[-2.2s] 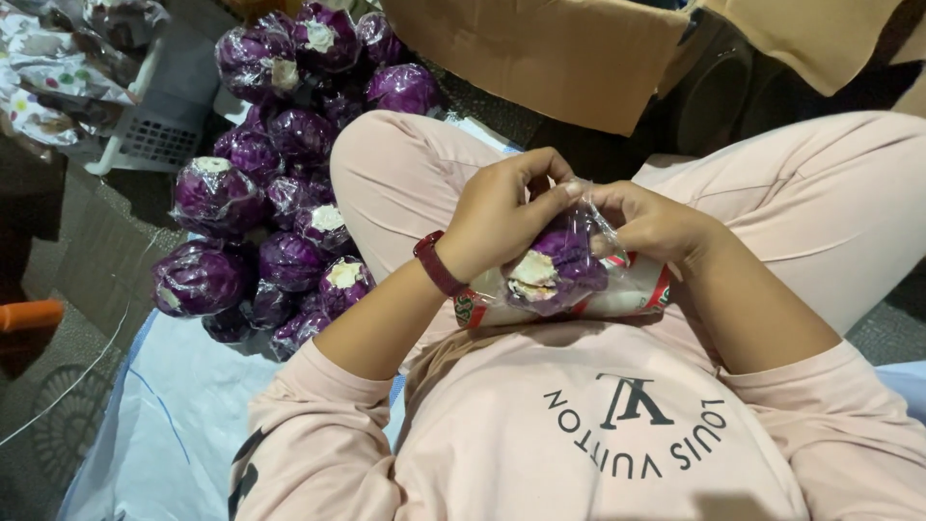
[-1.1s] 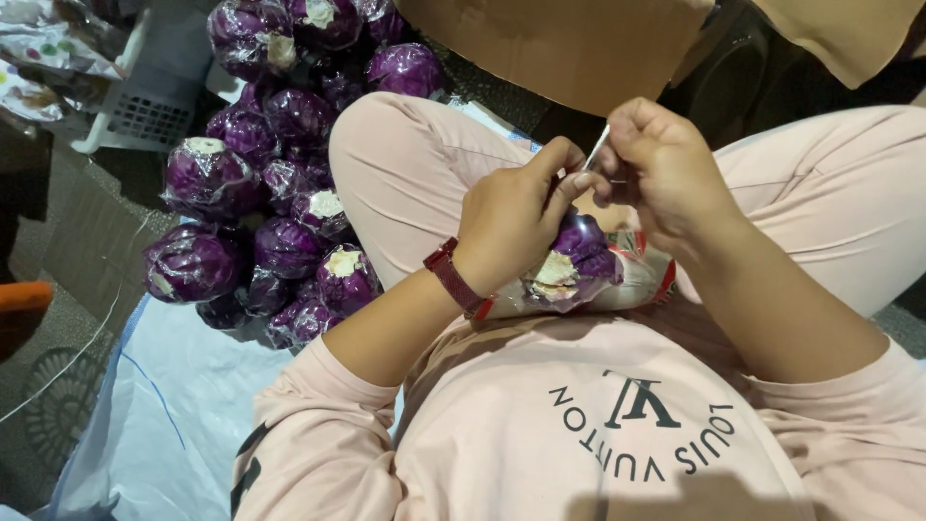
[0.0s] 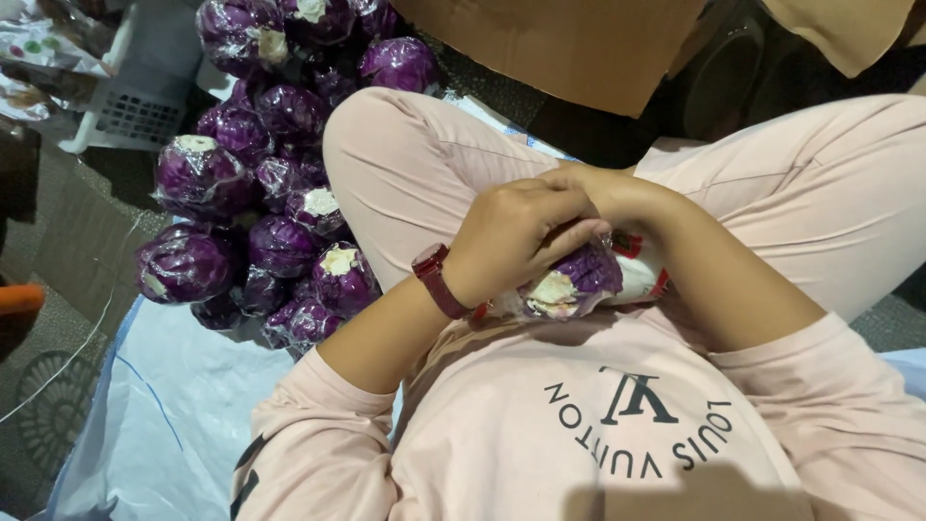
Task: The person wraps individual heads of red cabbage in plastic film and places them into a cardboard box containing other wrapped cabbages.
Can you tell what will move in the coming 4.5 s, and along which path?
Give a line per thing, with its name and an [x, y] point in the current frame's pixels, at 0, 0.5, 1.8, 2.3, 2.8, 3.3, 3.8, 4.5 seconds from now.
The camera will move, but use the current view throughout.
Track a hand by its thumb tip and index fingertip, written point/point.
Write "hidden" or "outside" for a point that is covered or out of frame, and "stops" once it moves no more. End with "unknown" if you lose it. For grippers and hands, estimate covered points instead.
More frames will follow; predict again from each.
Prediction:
red cabbage head: [573, 272] [569, 258] [573, 247] [575, 247] [578, 244] [577, 237] stops
left hand: [599, 223]/[593, 222] [529, 147]/[538, 136] [527, 163]/[535, 176] [505, 188]/[505, 185] [500, 260]/[502, 253] [483, 241]/[488, 235] [541, 195]/[550, 188] [513, 146]/[517, 156]
right hand: [541, 213]/[526, 203] [565, 328]/[558, 190] [567, 307]/[592, 185] [572, 306]/[593, 186] [576, 302]/[601, 188] [570, 294]/[598, 185] stops

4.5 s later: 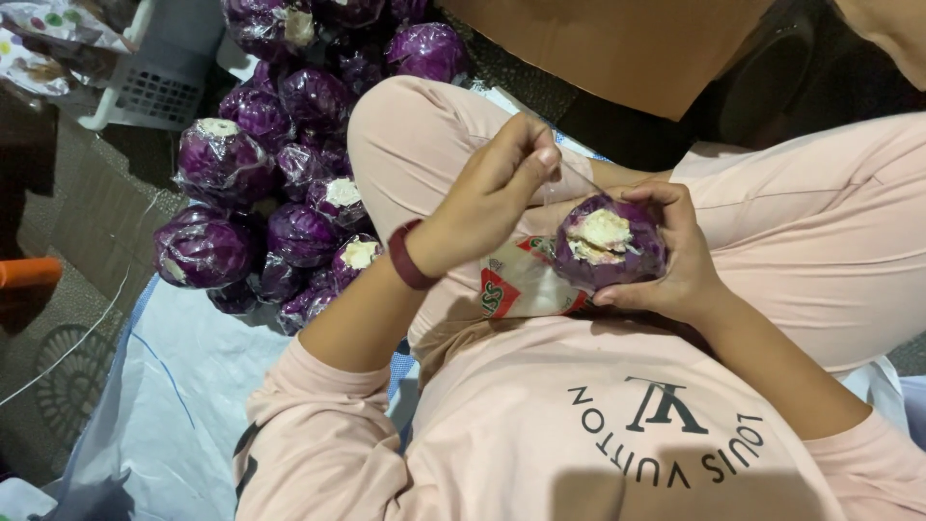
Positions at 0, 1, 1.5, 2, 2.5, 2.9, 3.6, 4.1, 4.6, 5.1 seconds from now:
red cabbage head: [609, 243] [604, 239] [604, 243] [606, 253] [630, 228] [640, 248] [650, 262] [644, 229] [642, 243] [606, 207]
left hand: [554, 151]/[557, 160] [609, 162]/[601, 159] [626, 190]/[621, 199] [605, 202]/[623, 171] [546, 232]/[546, 251] [560, 213]/[559, 221] [595, 232]/[571, 199] [639, 339]/[632, 162] [634, 330]/[630, 179] [630, 288]/[580, 138]
right hand: [593, 302]/[630, 195] [590, 295]/[610, 198] [579, 294]/[614, 186] [581, 309]/[609, 198] [617, 279]/[644, 170] [636, 307]/[635, 182] [700, 264]/[637, 209] [684, 191]/[637, 181] [714, 190]/[629, 191] [666, 291]/[679, 274]

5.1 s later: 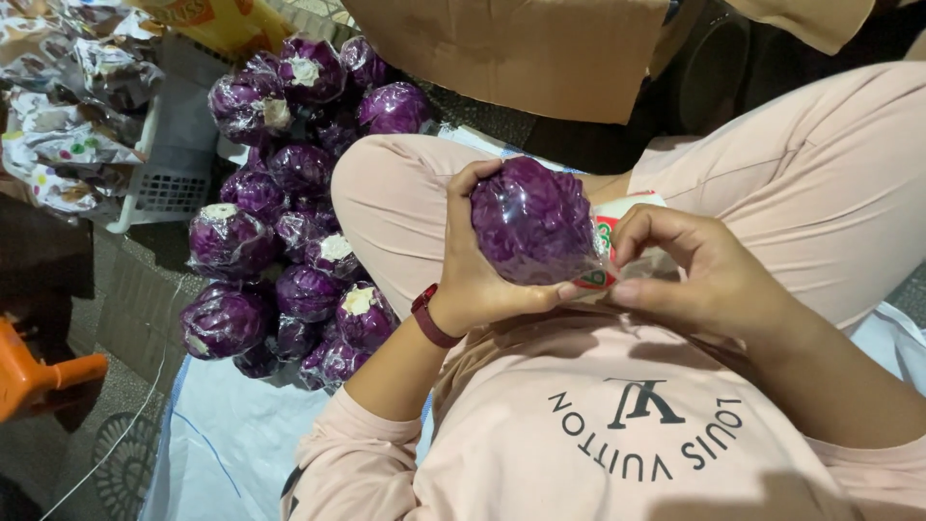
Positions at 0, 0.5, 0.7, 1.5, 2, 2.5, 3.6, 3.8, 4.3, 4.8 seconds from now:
red cabbage head: [531, 221] [526, 226] [538, 235] [562, 234] [589, 216] [599, 244] [588, 223] stops
left hand: [568, 288]/[496, 168] [557, 296]/[496, 172] [556, 303]/[507, 172] [575, 226]/[580, 193] [521, 246]/[523, 263] [522, 231]/[515, 237] [517, 218]/[523, 225] [540, 228]/[537, 224] [538, 261]/[531, 231] [528, 236]/[531, 221]
right hand: [615, 286]/[624, 268] [678, 237]/[678, 244] [654, 202]/[664, 213] [565, 303]/[554, 169] [588, 267]/[576, 164] [642, 269]/[577, 195] [610, 229]/[580, 185] [611, 233]/[579, 189] [613, 228]/[586, 186] [612, 225]/[585, 188]

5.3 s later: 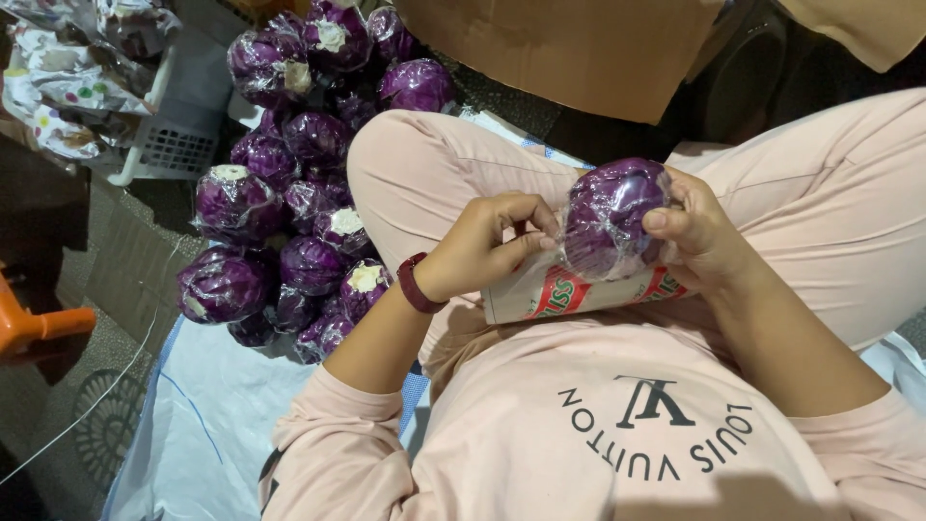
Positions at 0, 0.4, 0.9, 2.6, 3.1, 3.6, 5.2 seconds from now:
red cabbage head: [616, 217] [619, 210] [619, 218] [589, 196] [579, 177] [571, 167] [562, 158]
small black knife: hidden hidden hidden [813, 433] [841, 409] [869, 384] outside
left hand: [559, 241]/[558, 237] [551, 225]/[567, 229] [572, 221]/[571, 225] [593, 249]/[581, 153] [574, 211]/[576, 146] [576, 208]/[555, 138] [576, 195]/[537, 122]
right hand: [636, 215]/[618, 185] [633, 206]/[619, 185] [634, 215]/[609, 191] outside [822, 423]/[853, 414] [860, 414]/[854, 368] outside

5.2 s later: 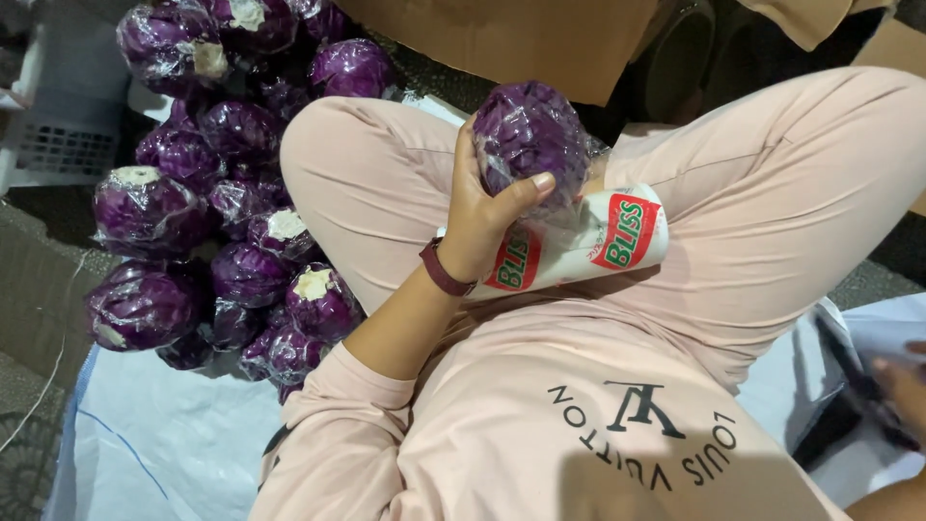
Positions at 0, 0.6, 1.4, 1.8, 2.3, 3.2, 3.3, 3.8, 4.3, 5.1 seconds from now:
red cabbage head: [530, 142] [528, 155] [556, 75] [590, 102] [615, 132] [605, 133] [610, 135] [628, 155] [616, 159] [591, 133]
left hand: [548, 180]/[500, 105] [537, 196]/[489, 107] [511, 80]/[548, 40] [584, 176]/[538, 40] [593, 132]/[597, 62] [615, 168]/[578, 85] [622, 171]/[590, 86] [638, 198]/[615, 103] [614, 196]/[588, 103] [512, 128]/[547, 69]
right hand: [875, 366]/[905, 346] [554, 251]/[552, 228] [643, 177]/[638, 87] [582, 192]/[611, 72] [621, 196]/[667, 74] [671, 143]/[677, 154] [688, 132]/[692, 146] [713, 92]/[715, 114] [632, 81]/[656, 39] [567, 215]/[633, 97]

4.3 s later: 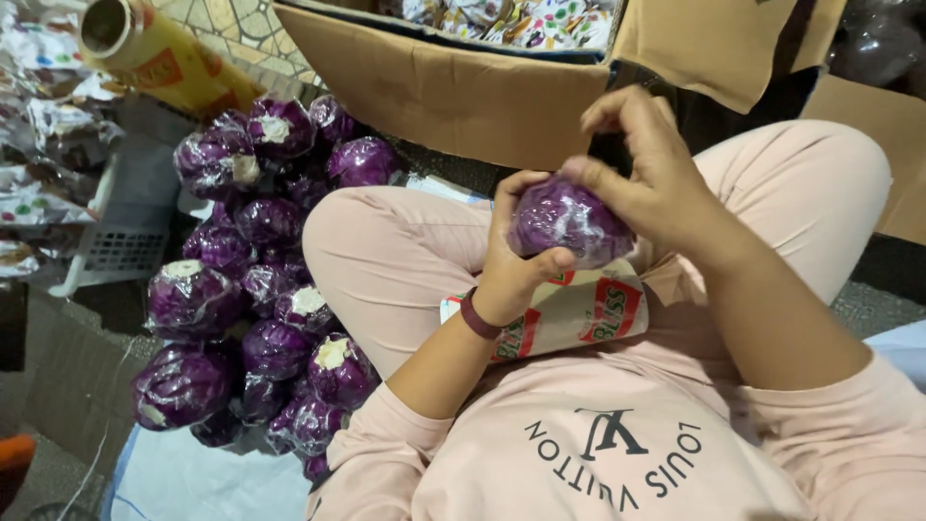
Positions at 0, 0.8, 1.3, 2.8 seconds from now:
red cabbage head: [570, 223] [551, 203] [558, 199] [581, 270]
left hand: [567, 255]/[542, 180] [482, 206]/[509, 155] [601, 272]/[518, 154] [586, 334]/[564, 218]
right hand: [572, 162]/[588, 128] [540, 272]/[581, 171] [555, 255]/[603, 175] [666, 256]/[650, 260]

